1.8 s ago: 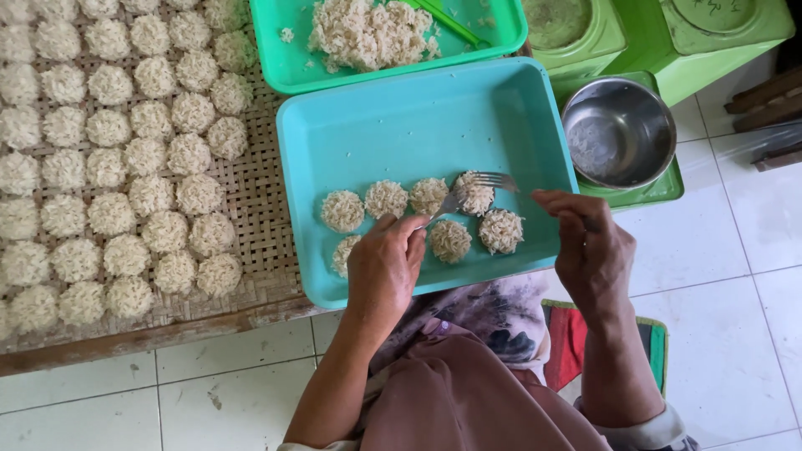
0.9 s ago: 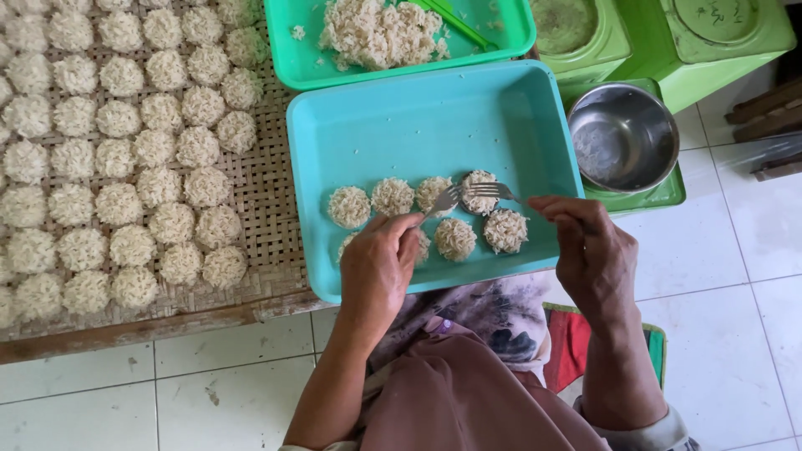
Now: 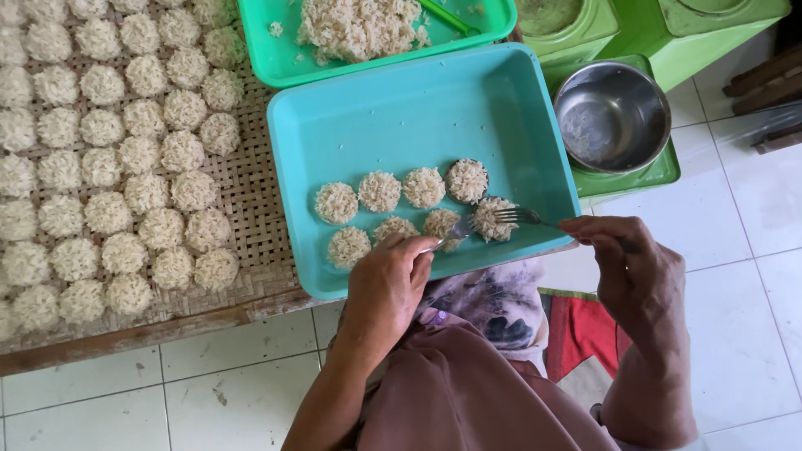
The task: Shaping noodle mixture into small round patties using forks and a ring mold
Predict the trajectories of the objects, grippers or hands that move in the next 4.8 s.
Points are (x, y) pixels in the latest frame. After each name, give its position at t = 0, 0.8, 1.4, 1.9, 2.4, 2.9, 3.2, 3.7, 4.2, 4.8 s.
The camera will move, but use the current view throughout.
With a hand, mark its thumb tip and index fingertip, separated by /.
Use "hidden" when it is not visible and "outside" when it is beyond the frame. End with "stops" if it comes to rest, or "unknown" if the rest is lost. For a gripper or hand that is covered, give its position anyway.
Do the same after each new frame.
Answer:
metal fork: (441, 242) (440, 243) (464, 248) (463, 234) (424, 186) (415, 201) (415, 202) (426, 212) (419, 200) (377, 189)
metal fork: (554, 225) (550, 236) (573, 235) (576, 216) (538, 176) (535, 199) (527, 203) (531, 198) (503, 192) (366, 223)
left hand: (428, 258)/(432, 242) (425, 260)/(429, 241) (450, 261)/(455, 245) (449, 252)/(453, 236) (417, 204)/(422, 189) (406, 219)/(412, 201) (405, 220)/(413, 203) (415, 229)/(421, 210) (407, 217)/(412, 208) (365, 212)/(378, 219)
right hand: (595, 230)/(589, 232) (591, 243)/(588, 242) (638, 250)/(627, 245) (631, 229)/(614, 231) (577, 182)/(560, 188) (569, 202)/(552, 209) (558, 210)/(543, 213) (562, 206)/(551, 208) (535, 236)/(533, 225) (489, 150)/(462, 135)

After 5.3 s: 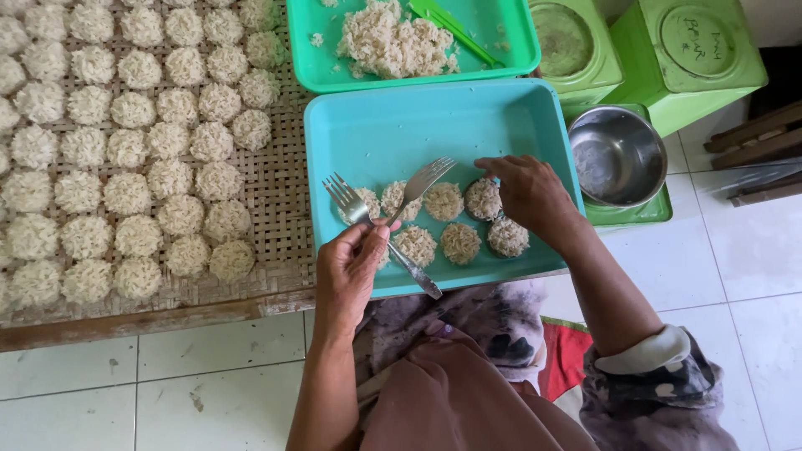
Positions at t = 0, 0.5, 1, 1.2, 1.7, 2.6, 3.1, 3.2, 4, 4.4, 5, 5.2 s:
metal fork: (401, 208) (404, 209) (412, 208) (410, 208) (420, 213) (424, 216) (425, 216) (425, 217) (429, 218) (425, 218) (363, 213) (364, 215)
metal fork: (386, 239) (388, 239) (393, 239) (392, 239) (400, 244) (404, 245) (405, 245) (404, 245) (406, 249) (403, 248) (352, 248) (353, 249)
dark ring mold: (484, 198) (484, 198) (522, 183) stops
dark ring mold: (508, 237) (508, 237) (508, 237) (508, 237) (508, 237) (512, 236) (514, 237) (514, 238) (554, 222) (552, 221) (512, 235) (510, 238)
left hand: (388, 230)/(396, 235) (392, 226)/(400, 229) (398, 230)/(406, 230) (396, 230)/(404, 229) (406, 234)/(413, 234) (409, 237)/(417, 244) (410, 237)/(417, 239) (410, 236)/(417, 244) (410, 238)/(417, 253) (408, 239)/(414, 256) (349, 239)/(358, 240) (351, 239)/(363, 239)
right hand: (508, 178)/(479, 163) (494, 186)/(481, 169) (536, 164)/(526, 165) (542, 166)/(535, 170) (532, 217)/(517, 211) (528, 219)/(517, 215) (499, 231)/(514, 212) (518, 220)/(516, 212) (558, 202)/(562, 206) (566, 218)/(553, 215) (522, 216)/(516, 217) (519, 222)/(514, 221)

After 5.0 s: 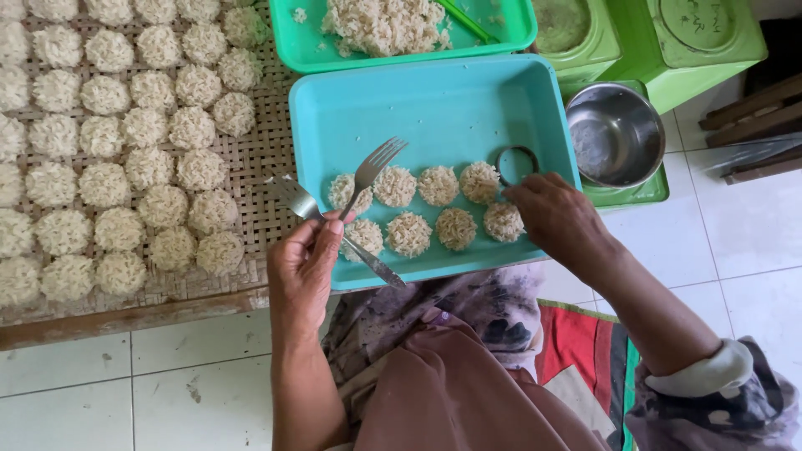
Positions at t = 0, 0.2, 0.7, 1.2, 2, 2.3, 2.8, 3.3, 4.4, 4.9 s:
metal fork: (352, 200) (353, 203) (360, 201) (361, 201) (370, 202) (372, 201) (373, 189) (340, 72) outside outside
metal fork: (341, 237) (342, 238) (350, 235) (350, 235) (356, 233) (355, 233) (357, 217) (324, 111) outside outside
dark ring mold: (505, 220) (503, 223) (498, 225) (529, 206) stops
green plastic spatula: (461, 16) (461, 16) (461, 16) (461, 16) (461, 16) (461, 16) (461, 16) (461, 16) (494, 2) outside
left hand: (337, 227)/(348, 228) (340, 227)/(352, 227) (347, 226)/(358, 219) (347, 228)/(360, 224) (356, 227)/(365, 219) (358, 226)/(367, 225) (360, 214)/(369, 214) (325, 94)/(335, 106) outside outside
right hand: (515, 201)/(509, 202) (512, 207)/(507, 207) (489, 207)/(491, 212) (525, 225)/(528, 225) (548, 171)/(547, 166) (599, 164)/(590, 154) (622, 152)/(613, 149) (711, 99)/(718, 90) outside/(531, 5) (438, 5)/(434, 13)

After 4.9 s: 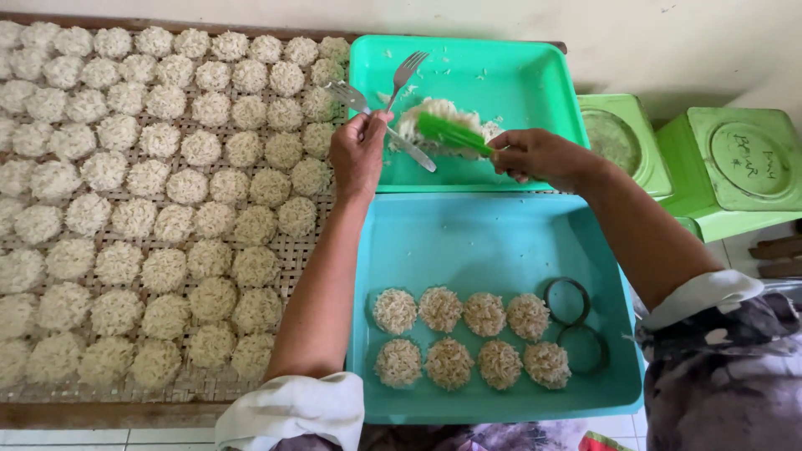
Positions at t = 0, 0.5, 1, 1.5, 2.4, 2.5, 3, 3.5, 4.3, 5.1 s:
metal fork: (391, 100) (393, 104) (397, 106) (399, 108) (398, 105) (400, 105) (402, 108) (398, 123) (401, 108) (400, 114)
metal fork: (382, 127) (387, 129) (389, 133) (392, 128) (391, 127) (393, 128) (393, 133) (388, 145) (393, 133) (390, 134)
green plastic spatula: (466, 137) (495, 108) hidden hidden (511, 129) stops
clump of noodle mixture: hidden hidden hidden hidden (516, 129) (522, 126) (564, 170) (571, 309) (558, 309) (558, 309)
left hand: (382, 117)/(393, 123) (386, 119)/(395, 135) (389, 123)/(399, 131) (392, 121)/(397, 137) (392, 121)/(395, 133) (393, 121)/(394, 133) (392, 127)/(393, 138) stops
right hand: (494, 154)/(488, 158) (492, 123)/(483, 103) (463, 125)/(467, 106) (475, 128)/(475, 107) (508, 141)/(513, 118) (520, 138)/(526, 115) (565, 169)/(557, 152) (584, 318)/(563, 293) (528, 147)/(526, 141) (484, 144)/(480, 129)

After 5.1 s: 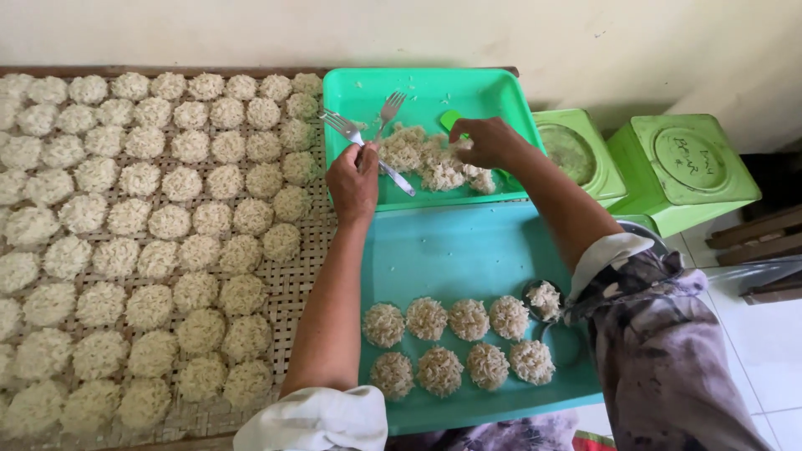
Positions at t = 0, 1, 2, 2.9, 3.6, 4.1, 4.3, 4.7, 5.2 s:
metal fork: (378, 133) (374, 129) (425, 258) (491, 366) (535, 376) (433, 395) (550, 432) (555, 437) outside
metal fork: (370, 153) (365, 149) (408, 290) (469, 394) (516, 389) (567, 381) (529, 395) (524, 393) (519, 400)
clump of noodle mixture: hidden (458, 152) (513, 181) (563, 367) stops
left hand: (372, 149)/(374, 159) (366, 140)/(368, 151) (407, 284)/(418, 282) (474, 388)/(474, 380) (527, 397)/(524, 388) (435, 430)/(432, 402) outside/(537, 431) outside/(545, 435) outside
right hand: (461, 155)/(456, 142) (480, 159)/(464, 132) (521, 188)/(511, 172) (572, 367)/(573, 348) (556, 424)/(557, 408) (586, 407)/(594, 403) (556, 421)/(557, 410) (550, 424)/(545, 402) (542, 429)/(539, 405)

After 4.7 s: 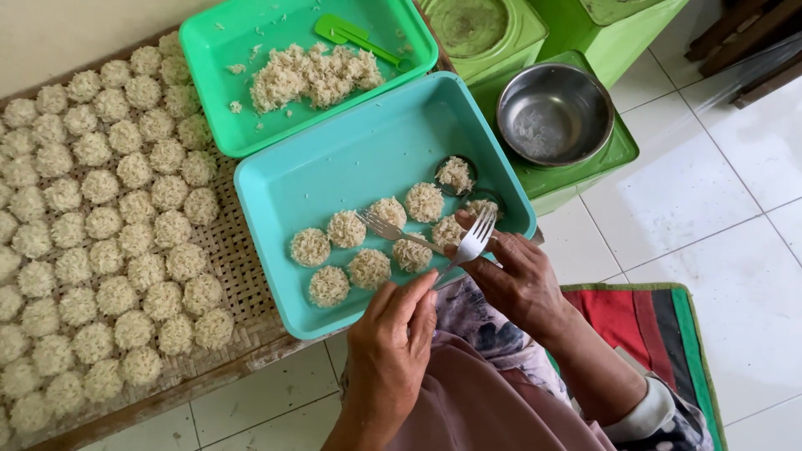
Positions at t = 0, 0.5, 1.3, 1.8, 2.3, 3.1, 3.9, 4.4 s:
metal fork: (442, 272) (466, 289) (434, 257) (434, 242) (431, 239) (440, 232) stops
metal fork: (432, 246) (426, 253) (591, 230) (535, 220) (509, 229) (522, 225) (536, 222) (531, 224)
left hand: (433, 302)/(432, 273) (449, 309)/(448, 283) (426, 271)/(427, 253) (427, 252)/(432, 239) (423, 251)/(432, 237) (433, 242)/(440, 230) stops
right hand: (465, 266)/(449, 247) (455, 272)/(441, 251) (618, 246)/(638, 234) (562, 231)/(552, 221) (526, 237)/(509, 234) (541, 226)/(523, 224) (564, 228)/(543, 223) (559, 230)/(540, 227)

